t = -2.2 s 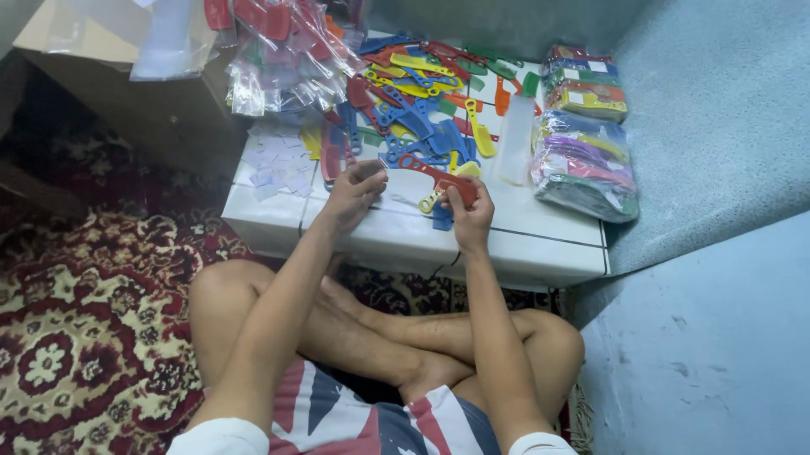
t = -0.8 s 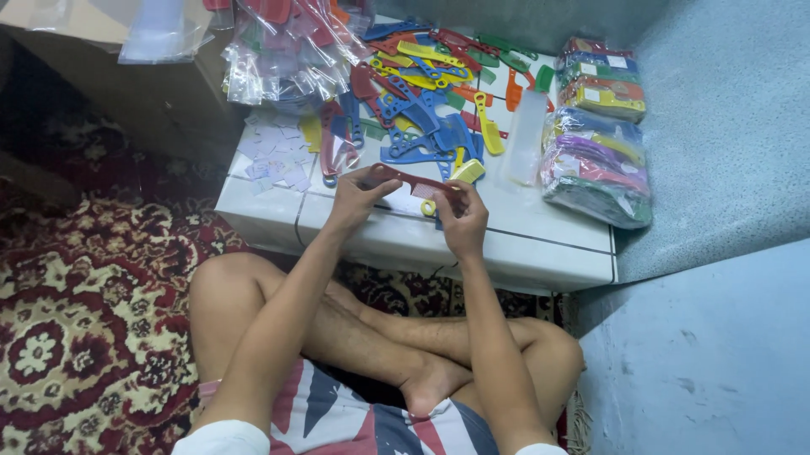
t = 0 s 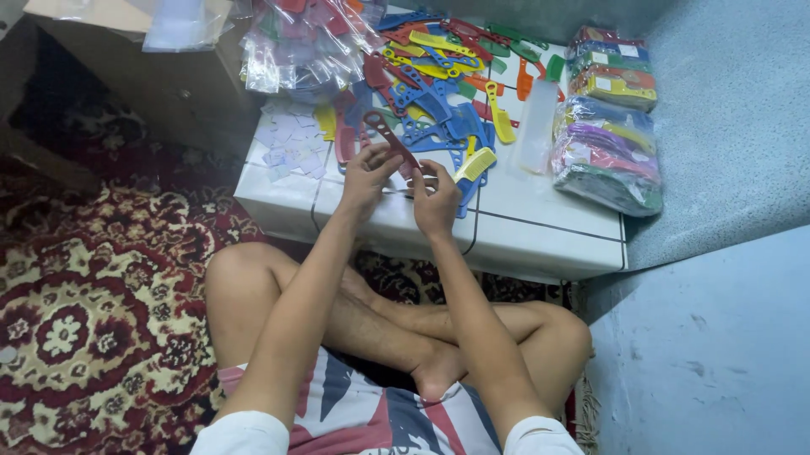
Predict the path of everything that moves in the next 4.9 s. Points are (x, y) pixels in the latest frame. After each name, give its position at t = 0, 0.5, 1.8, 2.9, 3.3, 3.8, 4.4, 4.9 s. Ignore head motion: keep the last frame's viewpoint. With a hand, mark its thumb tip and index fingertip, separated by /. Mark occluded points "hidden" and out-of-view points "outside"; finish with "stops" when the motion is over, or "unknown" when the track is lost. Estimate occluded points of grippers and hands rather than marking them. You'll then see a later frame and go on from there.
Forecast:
red plastic comb: (395, 144) (419, 163) (417, 129) (442, 140) (436, 135) (447, 155) stops
clear plastic sleeve: (382, 136) (416, 135) (419, 125) (444, 136) (439, 133) (450, 154) stops
left hand: (405, 158)/(393, 144) (420, 177)/(417, 170) (407, 166)/(405, 148) (416, 168)/(416, 154) (404, 167)/(398, 145) (406, 166)/(408, 156) (406, 170)/(396, 156) (408, 170)/(397, 158)
right hand: (415, 170)/(419, 161) (427, 169)/(421, 162) (426, 164)/(422, 163) (424, 170)/(430, 161) (419, 173)/(420, 180) (438, 168)/(438, 169) (429, 174)/(432, 176) (417, 179)/(418, 168)

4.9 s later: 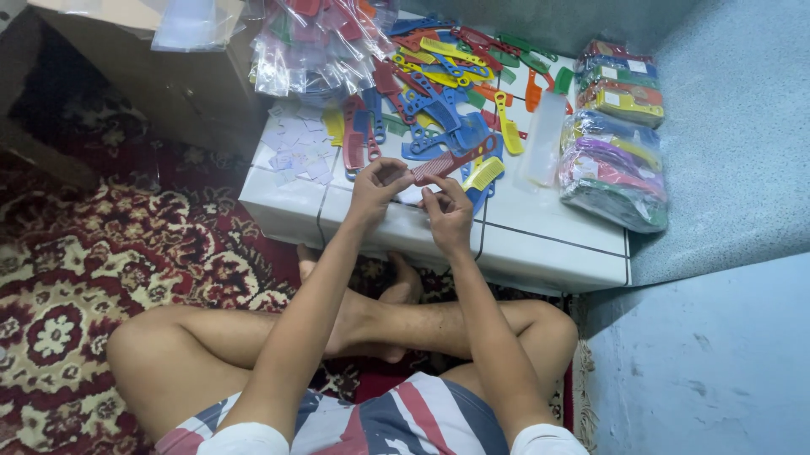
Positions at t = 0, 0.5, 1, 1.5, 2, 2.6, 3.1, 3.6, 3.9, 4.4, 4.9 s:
red plastic comb: (452, 162) (492, 122) (388, 81) (264, 32) stops
clear plastic sleeve: (454, 159) (494, 120) (389, 81) (263, 35) stops
red plastic comb: (504, 128) (504, 128) (504, 128) (504, 128) (504, 128) (504, 128) (504, 128) (504, 128) (496, 120) (485, 109) (489, 92)
clear plastic sleeve: hidden hidden hidden hidden (544, 133) (517, 123) (414, 148) (397, 145) stops
yellow plastic comb: (508, 125) (508, 125) (508, 125) (508, 125) (508, 125) (508, 125) (508, 125) (508, 125) (508, 125) (480, 140) (482, 141)
left hand: (415, 177)/(404, 164) (426, 182)/(418, 179) (416, 185)/(416, 188) (414, 178)/(416, 179) (415, 173)/(417, 175) (423, 176)/(420, 177) (408, 166)/(407, 158) stops
right hand: (424, 187)/(425, 175) (449, 152)/(480, 140) outside (505, 148)/(515, 134) (536, 179)/(546, 154) (511, 151)/(509, 151) (420, 173)/(427, 140) (496, 124)/(491, 109) (491, 115)/(487, 106) (495, 124)/(496, 118) (489, 117)/(492, 116)

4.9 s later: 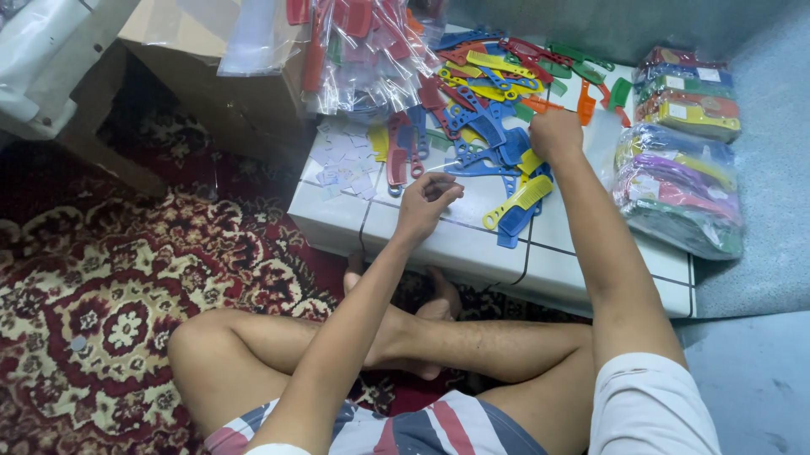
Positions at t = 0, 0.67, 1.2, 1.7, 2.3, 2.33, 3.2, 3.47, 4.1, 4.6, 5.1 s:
red plastic comb: (542, 111) (551, 81) (511, 223) (481, 195) (487, 198) (484, 198) (504, 178) (497, 173) (495, 190) (495, 207) (482, 223)
clear plastic sleeve: (439, 164) (443, 166) (447, 172) (446, 175) (455, 184) (454, 183) (443, 161) (441, 164) (430, 160) stops
yellow plastic comb: (530, 161) (518, 133) stops
left hand: (463, 189)/(457, 177) (464, 192)/(458, 185) (461, 191)/(452, 182) (463, 192)/(453, 185) (463, 196)/(458, 187) (463, 196)/(457, 187) (457, 188)/(445, 172) (456, 192)/(451, 177) (443, 185)/(443, 169) stops
right hand: (538, 133)/(541, 132) (570, 58)/(564, 54) (529, 182)/(527, 180) (501, 183)/(508, 162) (503, 190)/(508, 167) (502, 189)/(507, 166) (500, 180)/(504, 179) (507, 176)/(505, 173) (499, 207)/(488, 211) (518, 219)/(499, 211) (496, 226)/(498, 231)

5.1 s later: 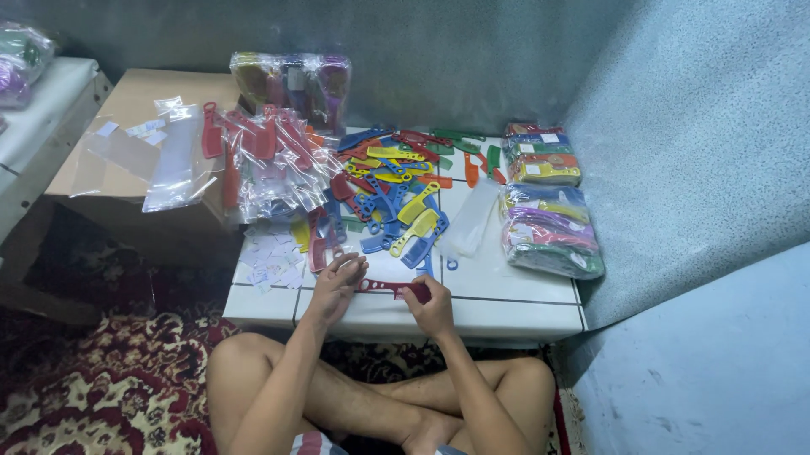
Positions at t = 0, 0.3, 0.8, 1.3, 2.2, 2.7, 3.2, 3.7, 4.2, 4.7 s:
red plastic comb: (394, 288) (394, 282) (397, 276) (394, 277) (393, 277) (394, 277) (394, 278) (396, 277) (388, 280) (372, 272)
clear plastic sleeve: (339, 246) (344, 247) (344, 250) (341, 249) (337, 248) (334, 247) (340, 246) (346, 250) (355, 257) (362, 255)
left hand: (355, 263)/(356, 252) (358, 265)/(357, 253) (363, 266)/(363, 255) (361, 263)/(358, 257) (361, 261)/(355, 258) (360, 261)/(356, 258) (361, 262)/(360, 261) (365, 265)/(363, 263) (379, 275)/(372, 269) (378, 278)/(372, 272)
right hand: (405, 289)/(409, 292) (406, 283)/(410, 286) (408, 281)/(413, 285) (406, 280)/(409, 286) (401, 280)/(406, 287) (403, 279)/(408, 287) (403, 281)/(408, 289) (403, 280)/(408, 288) (394, 283)/(396, 282) (385, 278)/(387, 269)

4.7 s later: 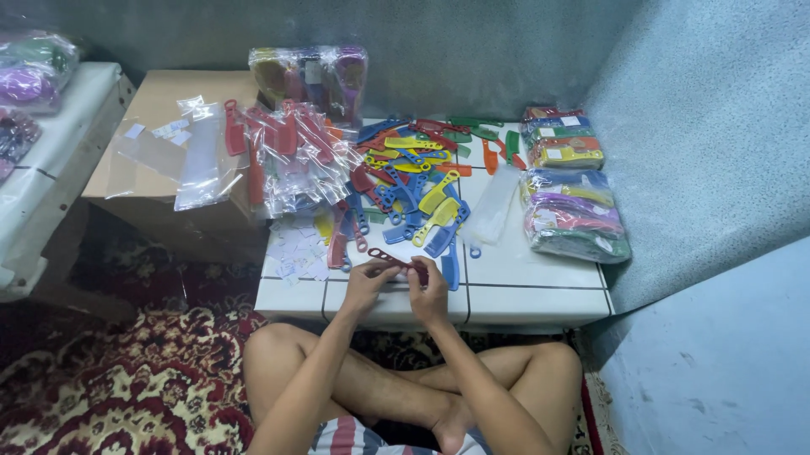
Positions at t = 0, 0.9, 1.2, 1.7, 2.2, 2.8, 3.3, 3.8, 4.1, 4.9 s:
red plastic comb: (397, 263) (423, 257) (415, 252) (416, 243) (419, 243) (424, 249) (419, 246) (415, 247) (420, 250) (396, 106)
clear plastic sleeve: (386, 246) (415, 243) (413, 238) (416, 236) (420, 239) (425, 245) (421, 243) (417, 245) (421, 247) (396, 104)
left hand: (403, 268)/(397, 263) (420, 294)/(411, 266) (415, 286)/(406, 267) (411, 283)/(399, 257) (396, 272)/(395, 258) (400, 276)/(398, 258) (397, 272)/(396, 259) (385, 266)/(380, 258) (396, 272)/(392, 258) (395, 278)/(395, 274)
right hand: (411, 269)/(412, 259) (434, 262)/(429, 258) (420, 261)/(419, 263) (416, 264)/(413, 264) (407, 269)/(405, 277) (410, 271)/(415, 261) (402, 279)/(404, 270) (412, 267)/(409, 262) (398, 276)/(412, 263) (389, 146)/(408, 114)

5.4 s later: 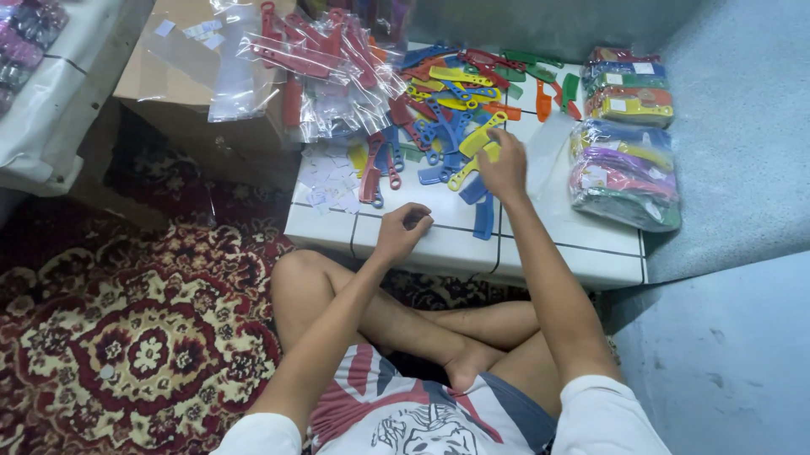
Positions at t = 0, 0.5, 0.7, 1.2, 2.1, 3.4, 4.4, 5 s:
red plastic comb: (406, 121) (406, 121) (406, 121) (406, 121) (408, 117) (487, 192) (462, 210) (465, 205)
clear plastic sleeve: hidden (541, 154) (532, 154) (416, 181) (405, 179) (412, 180) stops
left hand: (431, 218)/(431, 211) (430, 214)/(430, 208) (431, 207)/(432, 206) (415, 203)/(415, 197) (422, 199)/(415, 189) (419, 195)/(419, 184) (420, 197)/(418, 197) (427, 198)/(425, 194)
right hand: (478, 151)/(487, 130) (523, 187)/(526, 181) (522, 171)/(522, 167) (434, 189)/(416, 173) (420, 129)/(413, 125) (502, 216)/(505, 211) (480, 216)/(484, 212) (483, 209)/(485, 208)

